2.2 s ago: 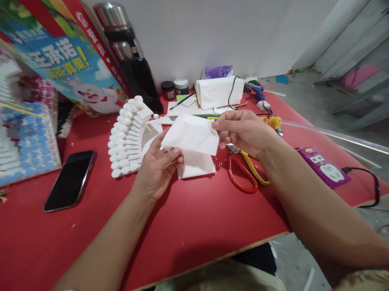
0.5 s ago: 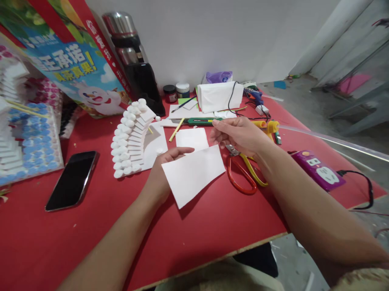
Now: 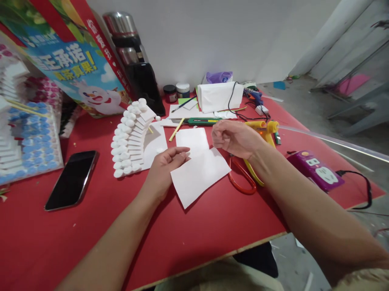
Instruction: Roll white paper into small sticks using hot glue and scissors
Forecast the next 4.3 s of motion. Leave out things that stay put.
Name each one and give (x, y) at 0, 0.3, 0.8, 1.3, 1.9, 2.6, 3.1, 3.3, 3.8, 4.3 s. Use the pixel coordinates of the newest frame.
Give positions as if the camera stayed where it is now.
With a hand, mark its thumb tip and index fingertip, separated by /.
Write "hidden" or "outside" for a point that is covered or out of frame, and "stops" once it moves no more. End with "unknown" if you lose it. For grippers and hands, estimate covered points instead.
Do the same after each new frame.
white tissue paper sheet: (199, 175) (199, 175) (192, 183) (206, 158) (207, 158) (209, 161) (210, 163) (210, 161) (207, 160) (211, 161)
left hand: (190, 153)/(189, 150) (189, 150)/(189, 151) (183, 145)/(187, 148) (192, 152)/(191, 152) (182, 153)/(187, 146) (191, 152)/(192, 163) (191, 154)/(193, 159) (191, 155)/(193, 148) (173, 150)/(190, 147) (189, 154)/(191, 152)
right hand: (213, 130)/(224, 135) (217, 133)/(221, 134) (193, 177)/(192, 161) (201, 146)/(206, 147) (207, 142)/(202, 141) (205, 145)/(200, 145) (199, 154)/(200, 151) (201, 150)/(202, 145) (209, 152)/(199, 149) (216, 153)/(199, 149)

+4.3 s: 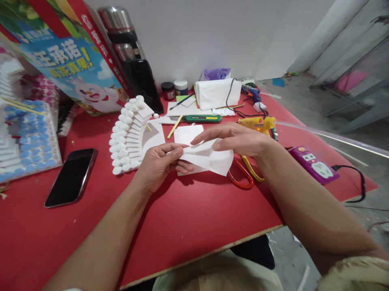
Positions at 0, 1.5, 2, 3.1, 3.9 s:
white tissue paper sheet: (208, 157) (197, 155) (195, 155) (193, 157) (182, 156)
left hand: (187, 150)/(188, 149) (193, 154)/(194, 150) (191, 157)/(194, 159) (194, 158)/(191, 171) (184, 154)/(183, 162)
right hand: (213, 149)/(196, 145) (195, 165)/(205, 169) (193, 157)/(202, 164) (196, 158)/(208, 162) (193, 156)/(194, 162)

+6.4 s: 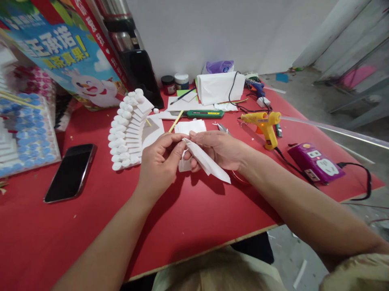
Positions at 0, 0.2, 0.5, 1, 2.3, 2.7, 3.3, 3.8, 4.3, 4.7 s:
white tissue paper sheet: (206, 161) (210, 160) (213, 160) (195, 144) (208, 160) (214, 163) (215, 164) (212, 162) (204, 159) (203, 162)
left hand: (187, 142)/(191, 140) (188, 144)/(189, 138) (188, 144)/(190, 138) (186, 144)/(187, 139) (188, 144)/(187, 141) (190, 146)/(190, 141) (192, 147)/(193, 144) (190, 146)/(188, 144) (188, 148)/(188, 151) (187, 148)/(189, 149)
right hand: (188, 133)/(188, 145) (190, 138)/(193, 143) (187, 144)/(194, 147) (185, 147)/(191, 140) (187, 138)/(191, 145) (189, 138)/(189, 148) (190, 146)/(192, 150) (189, 147)/(195, 145) (193, 148)/(195, 149) (186, 146)/(192, 145)

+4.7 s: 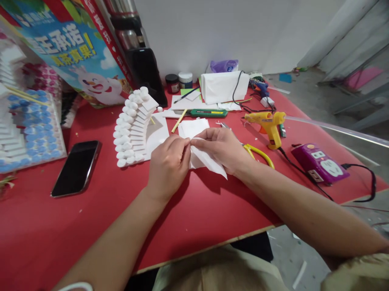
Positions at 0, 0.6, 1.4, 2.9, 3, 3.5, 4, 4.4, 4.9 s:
white tissue paper sheet: (207, 160) (212, 159) (220, 151) (205, 162) (206, 162) (209, 161) (205, 162) (210, 162) (210, 160)
left hand: (191, 146)/(193, 147) (194, 142)/(194, 139) (190, 144)/(197, 142) (188, 141)/(193, 139) (188, 141)/(194, 140) (191, 140)/(193, 137) (188, 146)/(196, 140) (193, 143)/(191, 140) (197, 144)/(190, 141)
right hand: (191, 144)/(196, 143) (194, 144)/(195, 144) (195, 133)/(193, 145) (194, 139)/(199, 148) (195, 139)/(200, 148) (194, 141)/(199, 147) stops

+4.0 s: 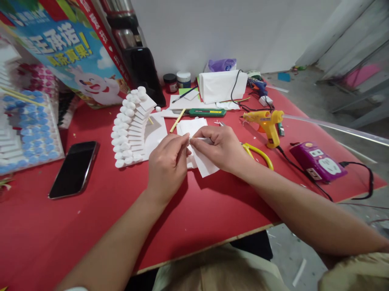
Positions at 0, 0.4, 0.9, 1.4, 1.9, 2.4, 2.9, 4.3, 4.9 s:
white tissue paper sheet: (204, 161) (208, 161) (208, 160) (203, 160) (204, 159) (205, 150) (211, 152) (211, 158) (207, 152)
left hand: (185, 145)/(194, 139) (191, 142)/(189, 140) (194, 144)/(188, 141) (191, 143)/(194, 144) (191, 143)/(194, 141) (184, 139)/(187, 137) (187, 141)/(190, 139) (193, 146)/(192, 141) (189, 140)/(187, 139)
right hand: (193, 142)/(195, 150) (194, 143)/(196, 150) (193, 142)/(196, 148) (193, 140)/(196, 147) (192, 142)/(195, 148) (200, 116)/(190, 140) (192, 135)/(191, 143) (193, 144)/(198, 151) (195, 122)/(192, 144)

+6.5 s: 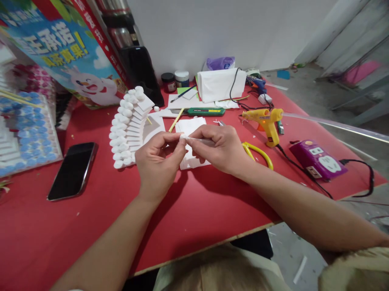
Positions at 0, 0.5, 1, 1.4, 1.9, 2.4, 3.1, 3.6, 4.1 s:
white tissue paper sheet: (190, 142) (190, 140) (188, 143) (187, 143) (200, 148) (188, 148) (185, 144) stops
left hand: (186, 141)/(183, 138) (186, 143)/(190, 137) (189, 144)/(190, 140) (188, 145)/(190, 147) (183, 141)/(188, 143) (186, 141)/(186, 145) (181, 141)/(184, 143) stops
right hand: (186, 140)/(192, 150) (191, 139)/(193, 147) (190, 143)/(191, 149) (191, 146)/(195, 152) (190, 127)/(184, 147) (179, 144)/(179, 151) (184, 147)/(189, 153) (186, 142)/(191, 148) (187, 142)/(194, 147)

